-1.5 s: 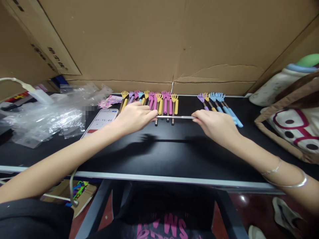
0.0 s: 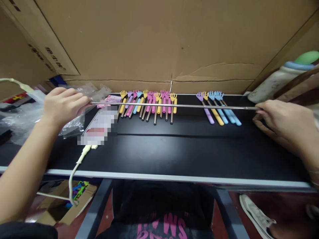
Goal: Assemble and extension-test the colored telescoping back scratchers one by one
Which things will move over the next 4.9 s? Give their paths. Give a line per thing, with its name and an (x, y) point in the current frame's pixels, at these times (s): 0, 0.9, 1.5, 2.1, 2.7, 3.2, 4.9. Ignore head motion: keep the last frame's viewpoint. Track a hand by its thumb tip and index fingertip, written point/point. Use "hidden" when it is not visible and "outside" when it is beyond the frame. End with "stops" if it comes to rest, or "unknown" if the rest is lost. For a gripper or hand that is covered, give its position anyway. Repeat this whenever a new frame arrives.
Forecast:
blue telescoping back scratcher: (174, 106) (174, 108) (178, 117) (184, 126) (179, 116) (175, 107) (175, 108)
left hand: (89, 102)/(85, 108) (95, 103)/(90, 109) (147, 114)/(138, 117) (169, 125)/(160, 126) (143, 115)/(133, 116) (98, 104)/(93, 107) (77, 99)/(69, 95)
right hand: (253, 116)/(253, 111) (250, 116)/(249, 112) (200, 118)/(200, 117) (178, 127)/(181, 128) (205, 118)/(207, 118) (244, 112)/(244, 112) (281, 109)/(288, 107)

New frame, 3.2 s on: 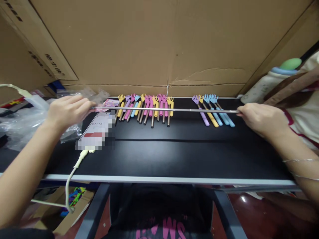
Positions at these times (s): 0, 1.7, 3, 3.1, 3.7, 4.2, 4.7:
blue telescoping back scratcher: (170, 110) (171, 111) (171, 112) (171, 116) (172, 119) (174, 127) (177, 123)
left hand: (96, 108)/(91, 111) (74, 103)/(67, 99) (123, 114)/(121, 110) (129, 115)/(126, 111) (147, 120)/(146, 114) (156, 126)/(150, 123) (153, 122)/(145, 124)
right hand: (236, 113)/(237, 114) (269, 111)/(276, 108) (223, 112)/(225, 113) (218, 111)/(220, 113) (195, 118)/(193, 121) (184, 127)/(183, 126) (185, 123)/(186, 125)

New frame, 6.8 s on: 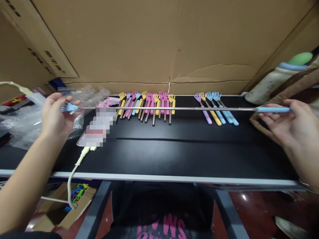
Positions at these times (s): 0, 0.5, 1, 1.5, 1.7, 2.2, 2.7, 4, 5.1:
blue telescoping back scratcher: (174, 109) (174, 113) (175, 119) (174, 120) (175, 122) (174, 131) stops
left hand: (75, 100)/(63, 97) (112, 113)/(110, 105) (140, 121)/(138, 118) (149, 122)/(149, 117) (152, 126)/(151, 119) (150, 136)/(153, 128) (148, 132)/(150, 125) stops
right hand: (285, 105)/(286, 102) (238, 112)/(231, 112) (209, 118)/(201, 119) (196, 122)/(190, 122) (198, 124)/(193, 123) (196, 132)/(194, 132) (197, 133)/(195, 132) (199, 134)/(195, 132) (178, 133)/(176, 131)

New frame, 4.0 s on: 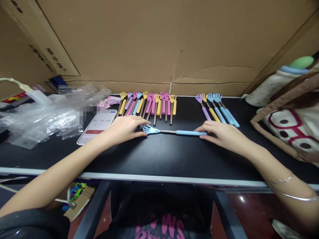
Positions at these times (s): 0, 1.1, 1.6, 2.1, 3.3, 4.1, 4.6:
blue telescoping back scratcher: (175, 132) (175, 132) (177, 128) (202, 101) (200, 111) stops
right hand: (200, 135)/(196, 133) (179, 134)/(177, 132) (183, 128)/(181, 128) (203, 102)/(200, 98) (196, 105)/(195, 107) (190, 123)/(186, 125) (193, 136)/(189, 132)

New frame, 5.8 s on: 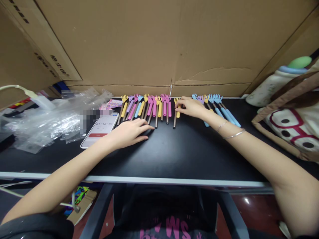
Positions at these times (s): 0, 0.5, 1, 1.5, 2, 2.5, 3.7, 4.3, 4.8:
yellow claw on metal rod: (175, 114) (190, 137) (189, 149) (176, 140) (166, 135) (160, 135) (151, 120) stops
yellow handle sleeve: (179, 111) (198, 133) (190, 144) (181, 136) (196, 136) (200, 136) (198, 121) (197, 125) (198, 124)
left hand: (147, 136)/(152, 129) (146, 135)/(152, 129) (145, 133)/(151, 129) (157, 143)/(160, 138) (142, 133)/(144, 134) (158, 138)/(159, 133) (159, 121)/(158, 119) (158, 121)/(159, 119) (159, 121)/(161, 120)
right hand: (176, 109)/(177, 109) (190, 133)/(187, 130) (184, 146)/(182, 145) (179, 138)/(172, 142) (190, 134)/(184, 137) (194, 134)/(187, 133) (191, 122)/(186, 119) (190, 126)/(186, 123) (191, 126)/(187, 123)

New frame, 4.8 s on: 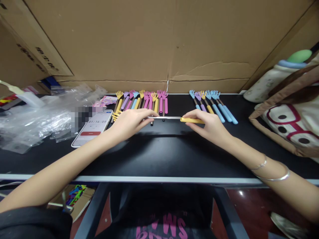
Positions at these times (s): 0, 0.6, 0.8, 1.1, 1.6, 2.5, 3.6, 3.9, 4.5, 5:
right hand: (187, 122)/(184, 120) (188, 121)/(183, 120) (188, 121)/(183, 121) (187, 122)/(182, 120) (185, 125)/(181, 123) (185, 124)/(180, 121) (185, 123)/(180, 122) (184, 125)/(179, 125) (190, 121)/(187, 119) (188, 126)/(187, 128)

